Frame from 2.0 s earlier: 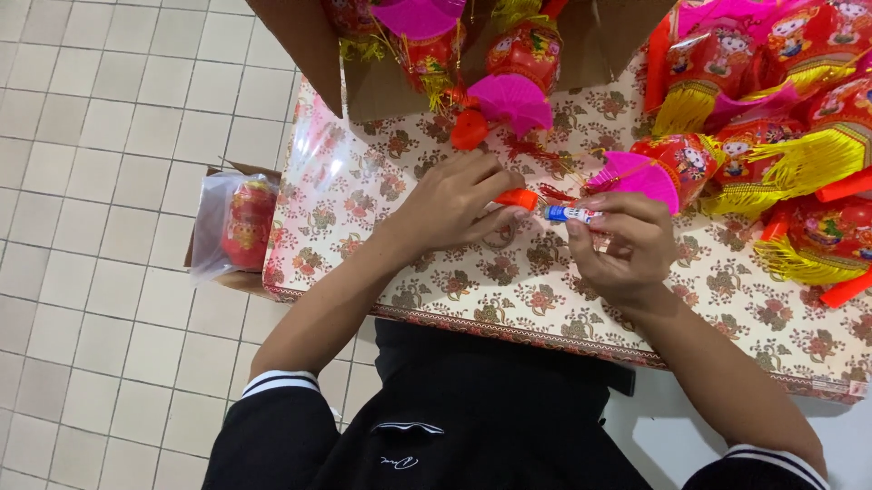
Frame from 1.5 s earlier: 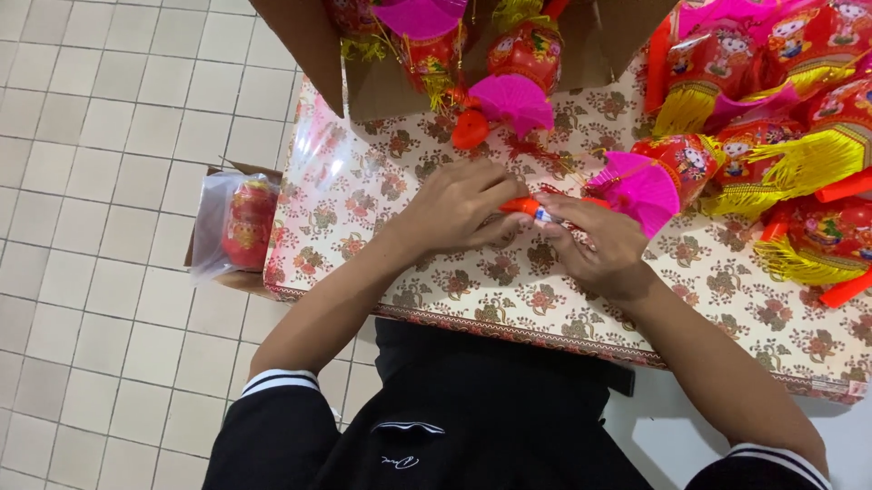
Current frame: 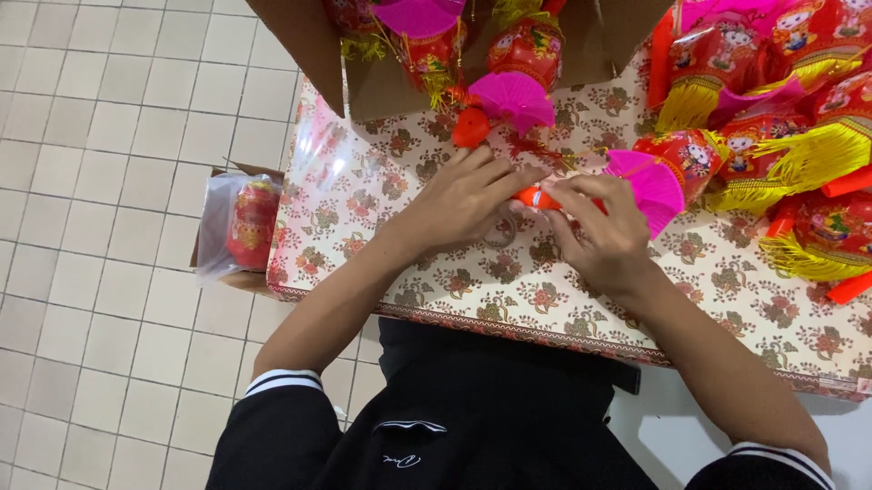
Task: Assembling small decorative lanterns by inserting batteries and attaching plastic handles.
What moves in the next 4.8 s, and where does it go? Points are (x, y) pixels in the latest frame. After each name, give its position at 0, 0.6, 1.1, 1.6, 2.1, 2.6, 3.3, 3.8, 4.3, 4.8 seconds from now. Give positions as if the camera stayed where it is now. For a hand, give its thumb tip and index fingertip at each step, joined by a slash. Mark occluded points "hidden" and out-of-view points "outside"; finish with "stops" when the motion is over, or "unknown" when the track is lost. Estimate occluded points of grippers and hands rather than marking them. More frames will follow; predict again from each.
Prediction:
orange plastic lantern handle: (526, 196) (520, 202) (523, 208) (522, 211) (532, 210) (537, 213) (530, 203) (530, 200) (528, 210) (523, 211)
left hand: (525, 206)/(540, 177) (523, 211)/(526, 188) (525, 215)/(530, 194) (528, 217)/(538, 195) (532, 221)/(542, 194) (538, 226)/(552, 197) (534, 215)/(541, 190) (526, 205)/(538, 185) (519, 209)/(522, 200) (516, 206)/(515, 210)
right hand: (546, 206)/(549, 189) (538, 213)/(534, 206) (539, 219)/(540, 208) (538, 218)/(536, 210) (547, 222)/(552, 204) (557, 224)/(568, 214) (552, 216)/(556, 196) (545, 213)/(541, 215) (542, 224)/(543, 216) (543, 228)/(535, 224)

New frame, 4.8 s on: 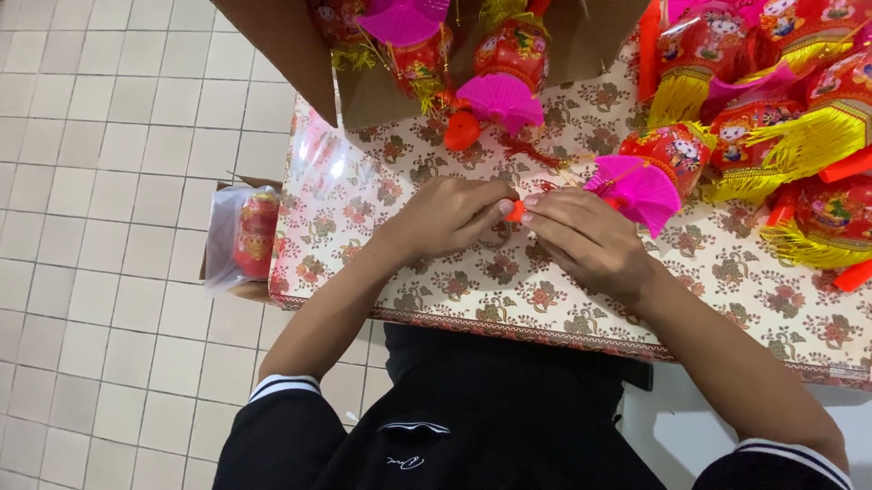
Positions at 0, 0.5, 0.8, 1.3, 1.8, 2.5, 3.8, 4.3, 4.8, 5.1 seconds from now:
orange plastic lantern handle: (512, 211) (508, 207) (508, 206) (510, 205) (511, 193) stops
left hand: (506, 206)/(506, 209) (519, 217)/(519, 200) (517, 221)/(513, 197) (512, 213)/(512, 199) (510, 210)/(515, 180) (506, 209)/(521, 181) (504, 201)/(508, 178) (508, 216)/(504, 183) (506, 203)/(505, 178) (507, 200)/(516, 177)
right hand: (531, 227)/(523, 223) (537, 222)/(541, 202) (534, 222)/(534, 205) (539, 216)/(526, 212) (542, 206)/(541, 199) (543, 210)/(543, 201) (550, 209)/(551, 196) stops

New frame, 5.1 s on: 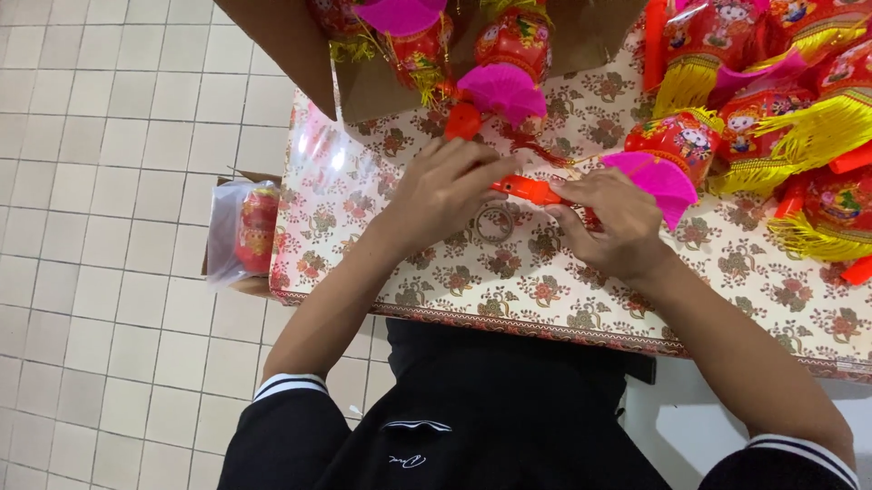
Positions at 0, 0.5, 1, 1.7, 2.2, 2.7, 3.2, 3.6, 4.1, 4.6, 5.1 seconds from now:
left hand: (509, 193)/(519, 169) (510, 196)/(521, 167) (511, 193)/(515, 168) (510, 193)/(506, 169) (513, 207)/(508, 172) (511, 196)/(502, 172) (508, 201)/(502, 177) (508, 192)/(503, 169) (507, 191)/(502, 180) (510, 201)/(492, 179) (508, 203)/(502, 183)
right hand: (555, 208)/(556, 191) (555, 210)/(559, 193) (561, 201)/(565, 186) (551, 210)/(555, 197) (561, 199)/(564, 187) (558, 205)/(564, 194) (562, 202)/(569, 191) (561, 202)/(571, 192) (557, 210)/(563, 201) stops

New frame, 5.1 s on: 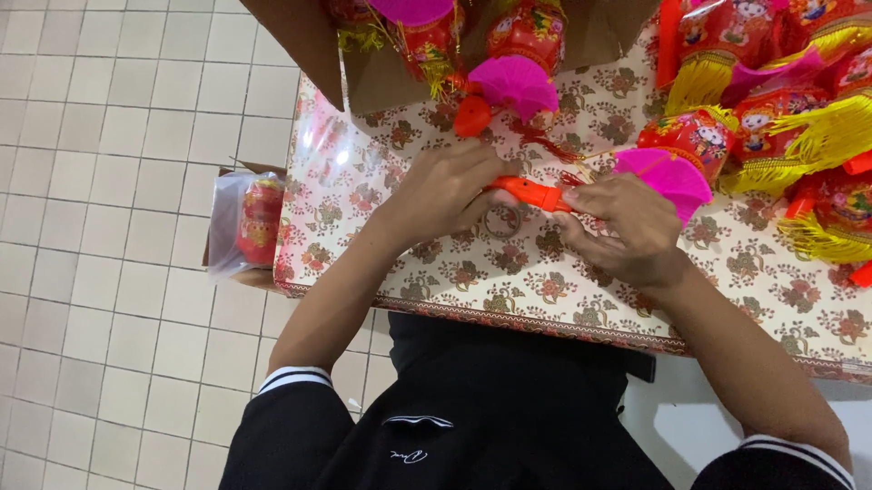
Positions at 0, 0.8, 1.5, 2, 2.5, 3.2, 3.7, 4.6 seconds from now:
orange plastic lantern handle: (519, 189) (515, 150) (484, 104) (489, 111) (492, 124) (490, 122) (489, 135) (522, 187)
red lantern with pink top and yellow fringe: (680, 152) (681, 147) (599, 145) (607, 149) (600, 151) (597, 150) (597, 148) (624, 120)
left hand: (518, 198)/(512, 178) (497, 164)/(491, 138) (468, 125)/(480, 96) (475, 131)/(488, 116) (480, 142)/(492, 127) (483, 139)/(491, 127) (486, 147)/(489, 139) (510, 199)/(510, 179)
right hand: (570, 210)/(570, 202) (628, 202)/(608, 151) (572, 188)/(618, 97) (576, 177)/(642, 113) (563, 183)/(635, 107) (567, 180)/(629, 110) (573, 180)/(629, 108) (617, 166)/(632, 86)

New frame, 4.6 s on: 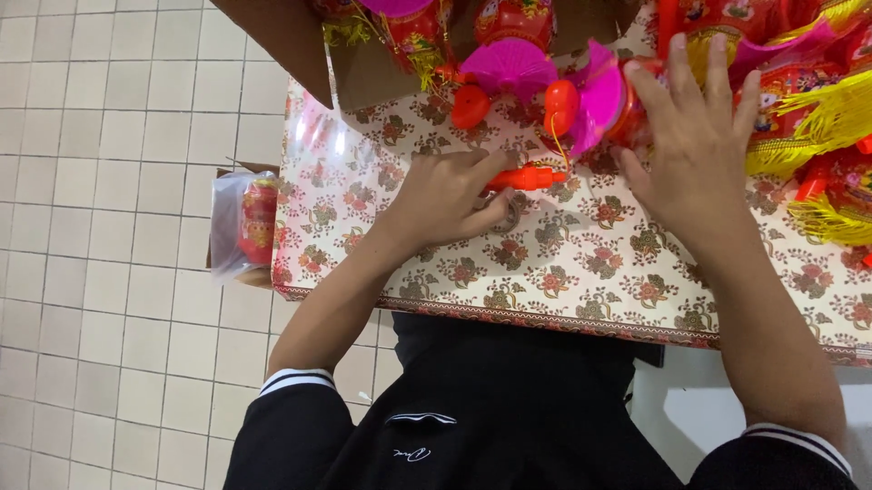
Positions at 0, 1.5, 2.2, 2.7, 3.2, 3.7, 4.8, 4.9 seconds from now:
orange plastic lantern handle: (518, 178) (537, 201) (551, 199) (546, 197) stops
red lantern with pink top and yellow fringe: (624, 102) (638, 89) stops
left hand: (505, 191)/(505, 170) (525, 243)/(539, 191) (543, 210)/(549, 189) (536, 210)/(540, 188) (537, 210)/(544, 177) (530, 203)/(530, 181) stops
right hand: (617, 152)/(632, 66) (540, 215)/(556, 186) (553, 209)/(567, 188) (546, 209)/(560, 186) (543, 209)/(563, 186) (546, 211)/(564, 183) (552, 199)/(571, 178) (552, 207)/(569, 181)

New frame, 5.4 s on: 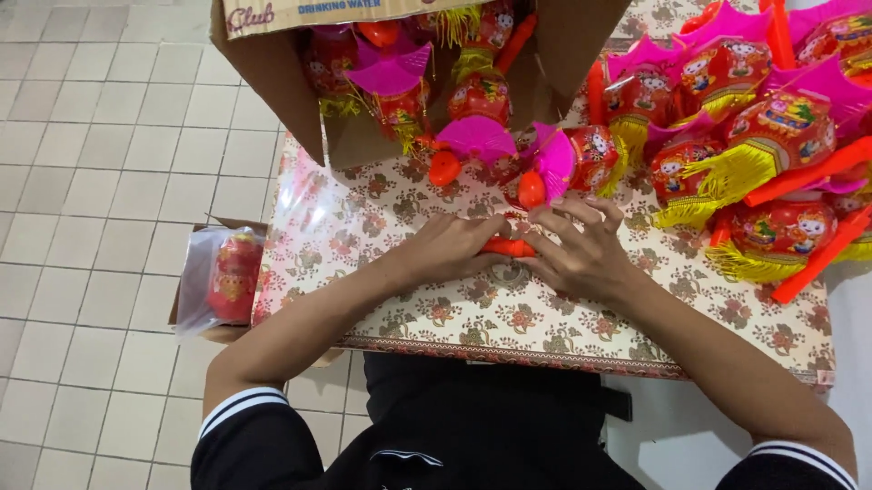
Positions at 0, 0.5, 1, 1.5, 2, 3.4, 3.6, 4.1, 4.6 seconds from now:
left hand: (504, 265)/(502, 239) (505, 252)/(500, 237) (507, 254)/(508, 231) (515, 280)/(511, 240) (509, 257)/(508, 236) (504, 270)/(505, 238) (506, 248)/(505, 225) (504, 258)/(498, 235) (506, 266)/(500, 243)

